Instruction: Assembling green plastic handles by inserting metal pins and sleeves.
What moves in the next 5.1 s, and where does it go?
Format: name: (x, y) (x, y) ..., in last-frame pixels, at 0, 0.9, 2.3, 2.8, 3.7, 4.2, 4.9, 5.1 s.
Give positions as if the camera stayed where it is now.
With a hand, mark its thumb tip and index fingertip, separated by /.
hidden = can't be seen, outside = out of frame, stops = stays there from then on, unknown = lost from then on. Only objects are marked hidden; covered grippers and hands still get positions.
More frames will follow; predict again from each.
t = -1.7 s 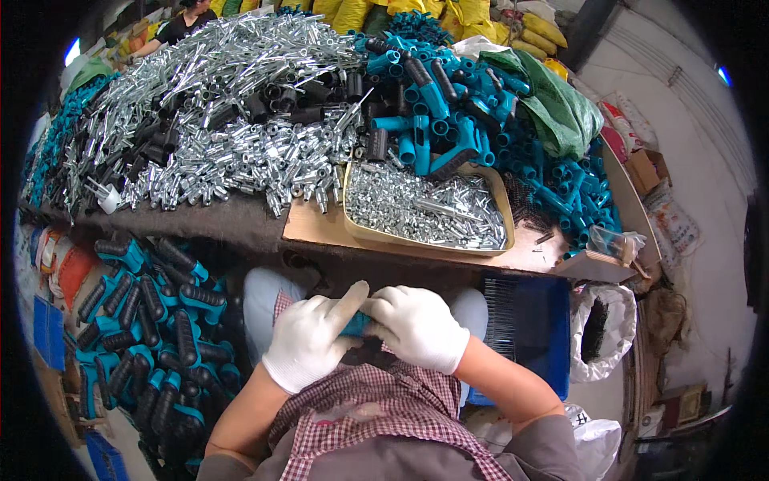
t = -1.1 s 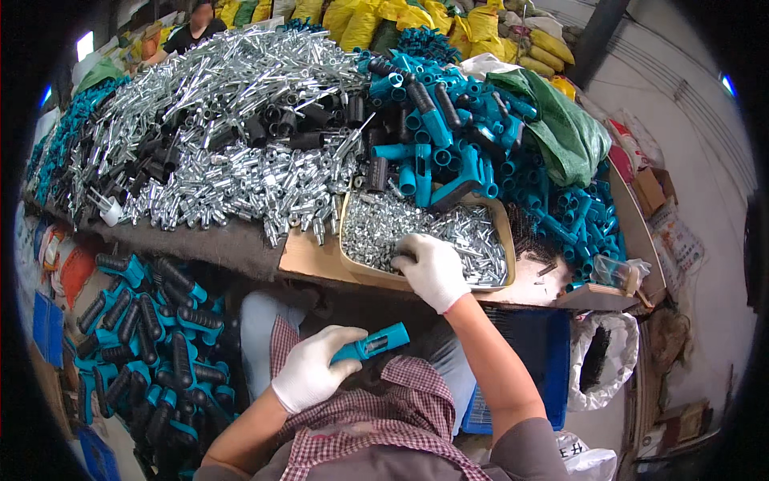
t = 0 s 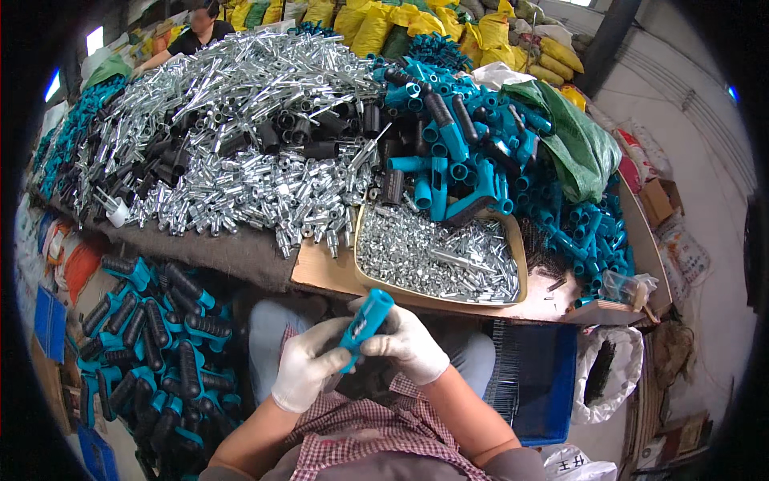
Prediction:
teal slotted tube housing: (365, 325) (366, 338) (375, 363) (341, 364) (318, 396) (305, 427) (323, 392) (329, 382)
black ribbed grip sleeve: (392, 186) (407, 287) (407, 347) (375, 350) (353, 385) (357, 417) (374, 397) (374, 396)
teal and black pistol handle: (475, 198) (475, 198) (475, 198) (477, 193) (446, 370) (439, 372) (436, 402) (435, 406)
short dark coil spring: hidden hidden (444, 334) (406, 332) (390, 369) hidden hidden hidden
left hand: (347, 351)/(352, 326) (349, 348)/(360, 330) (409, 377)/(398, 331) (374, 381)/(364, 332) (348, 411)/(343, 366) (349, 427)/(350, 402) (345, 415)/(356, 382) (340, 411)/(354, 377)
right hand: (365, 338)/(358, 313) (415, 293)/(411, 257) (467, 337)/(461, 323) (478, 183)/(498, 164) (436, 393)/(428, 354) (420, 421)/(398, 410) (414, 403)/(392, 382) (422, 406)/(391, 377)

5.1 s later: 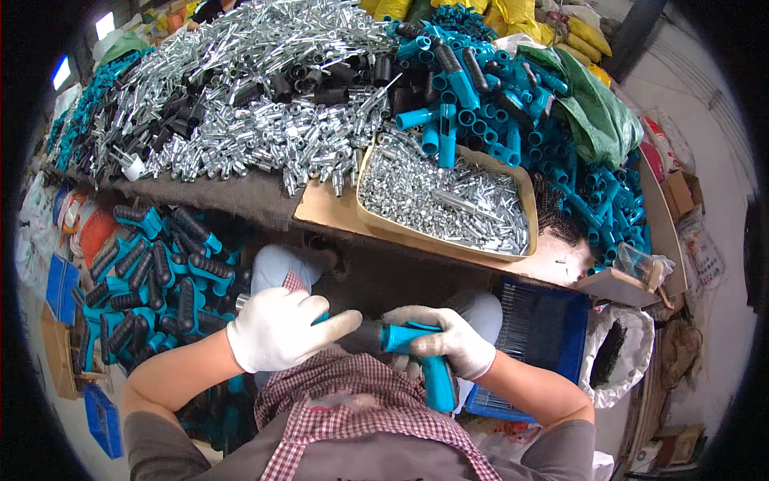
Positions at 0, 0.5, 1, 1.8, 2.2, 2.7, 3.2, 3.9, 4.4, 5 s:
teal slotted tube housing: (320, 319) hidden hidden hidden hidden (407, 307) (386, 324) hidden hidden hidden
black ribbed grip sleeve: (364, 337) (338, 306) (337, 347) (334, 346) (362, 343) (410, 335) (429, 338) (450, 341) (452, 342) (456, 344)
teal and black pistol handle: (430, 358) (417, 316) (413, 342) (403, 338) (388, 345) (422, 360) (473, 334) (493, 338) (477, 341) (489, 337)
short metal nozzle tip: hidden hidden hidden hidden hidden hidden (319, 287) (326, 300) (325, 311) (328, 318)
left hand: (329, 352)/(345, 316) (321, 317)/(324, 297) (331, 348)/(329, 325) (331, 354)/(331, 331) (344, 319)/(355, 306) (333, 200)/(325, 184) (330, 291)/(328, 280) (326, 289)/(332, 298) (325, 327)/(329, 298) (323, 317)/(323, 300)
right hand: (413, 352)/(385, 321) (440, 306)/(420, 257) (459, 282)/(433, 271) (447, 296)/(418, 292) (377, 314)/(367, 306) (400, 310)/(390, 267) (364, 332)/(367, 287) (363, 332)/(373, 302) (369, 343)/(368, 316) (371, 345)/(373, 320)

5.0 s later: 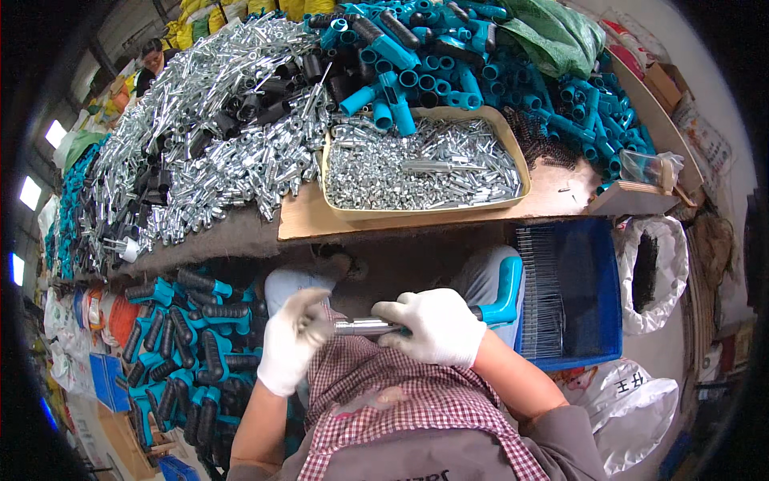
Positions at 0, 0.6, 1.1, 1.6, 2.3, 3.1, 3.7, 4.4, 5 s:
teal slotted tube housing: hidden (410, 324) (335, 302) (389, 320) hidden hidden hidden hidden hidden
black ribbed grip sleeve: (475, 314) (385, 333) (322, 342) (359, 348) hidden hidden hidden hidden hidden
teal and black pistol handle: (505, 298) (495, 300) (313, 386) (297, 358) (388, 322) hidden hidden (132, 296) (158, 295)
short metal nozzle tip: (338, 327) (328, 322) (362, 206) (440, 264) hidden hidden hidden hidden hidden
left hand: (332, 329)/(328, 312) (351, 354)/(332, 306) (340, 364)/(321, 323) (363, 370)/(355, 329) (387, 342)/(381, 316) (396, 317)/(385, 308) (396, 309)/(394, 301) (134, 308)/(120, 285) (165, 316)/(148, 293)
right hand: (388, 340)/(384, 315) (384, 343)/(379, 308) (455, 320)/(460, 310) (435, 283)/(433, 273) (391, 321)/(392, 324) (391, 289)/(389, 284) (400, 273)/(397, 272) (429, 277)/(424, 272) (412, 281)/(407, 280)

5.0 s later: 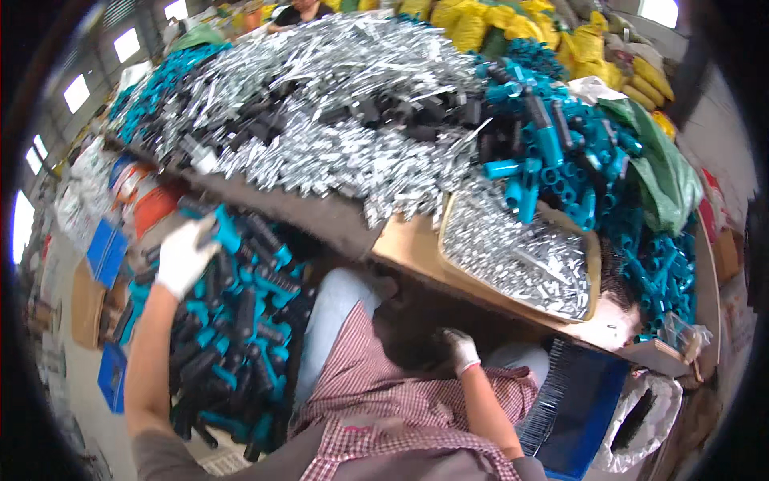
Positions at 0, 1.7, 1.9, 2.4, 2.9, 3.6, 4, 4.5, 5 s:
teal and black pistol handle: (214, 228) hidden hidden hidden (231, 210) stops
slotted metal sleeve: hidden hidden hidden hidden hidden (413, 303) (404, 319) (422, 348) (406, 347)
metal plunger pin: hidden hidden hidden hidden hidden (427, 318) (459, 339) (505, 334) (411, 322)
left hand: (211, 251)/(205, 221) (312, 143)/(308, 141) (303, 115)/(297, 115) (335, 98)/(326, 101) (341, 111)/(330, 106) (434, 319)/(426, 298) (406, 317)/(425, 309) (416, 362)/(428, 339) (411, 372)/(417, 349)
right hand: (440, 335)/(436, 331) (459, 315)/(448, 302) (495, 285)/(490, 270) (448, 315)/(435, 301) (426, 337)/(419, 322) (404, 360)/(412, 328) (442, 354)/(432, 345) (478, 347)/(472, 331) (492, 259)/(490, 246)

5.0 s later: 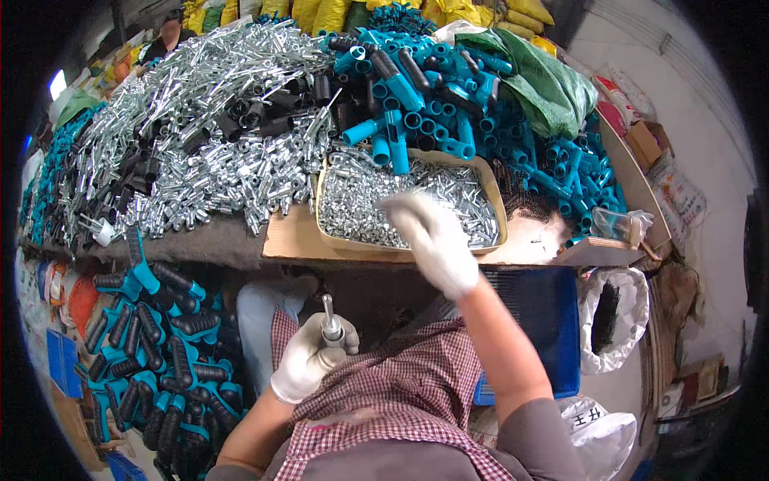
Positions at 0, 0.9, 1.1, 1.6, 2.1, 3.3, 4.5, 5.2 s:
slotted metal sleeve: (333, 335) (365, 347) (361, 377) (354, 368) (355, 368) (322, 327) (335, 362) (345, 362)
metal plunger pin: (328, 309) (401, 354) hidden hidden hidden (370, 348) (437, 329) (415, 336)
thin metal rod: hidden hidden hidden hidden hidden (341, 352) (394, 344) (391, 346)
left hand: (344, 359)/(347, 334) (368, 354)/(358, 326) (373, 396)/(380, 369) (347, 380)/(346, 365) (348, 376)/(349, 361) (328, 355)/(309, 323) (331, 377)/(325, 356) (342, 380)/(334, 359)
right hand: (388, 220)/(384, 208) (408, 361)/(391, 345) (381, 384)/(370, 362) (496, 376)/(495, 374) (492, 381)/(491, 382) (365, 355)/(355, 339) (431, 339)/(428, 326) (406, 347)/(403, 332)

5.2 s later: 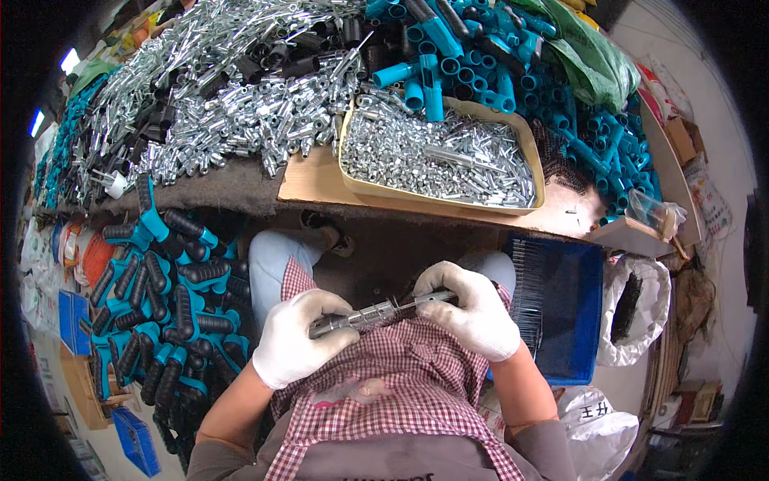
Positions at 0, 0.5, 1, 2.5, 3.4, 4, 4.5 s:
slotted metal sleeve: (354, 320) (356, 324) (366, 322) (355, 284) (334, 341) hidden hidden
metal plunger pin: (434, 297) (415, 304) hidden hidden hidden hidden hidden
teal slotted tube housing: (431, 89) (431, 89) (431, 89) (463, 187) (392, 330) (364, 343) (392, 323)
left hand: (350, 340)/(343, 316) (358, 343)/(351, 318) (360, 340)/(358, 313) (347, 302)/(343, 278) (363, 357)/(363, 318) (390, 363)/(396, 323) (388, 352)/(389, 319)
right hand: (422, 309)/(421, 291) (397, 318)/(403, 301) (424, 295)/(386, 289) (452, 204)/(448, 187) (405, 339)/(400, 317) (377, 339)/(364, 310) (507, 197)/(504, 192)

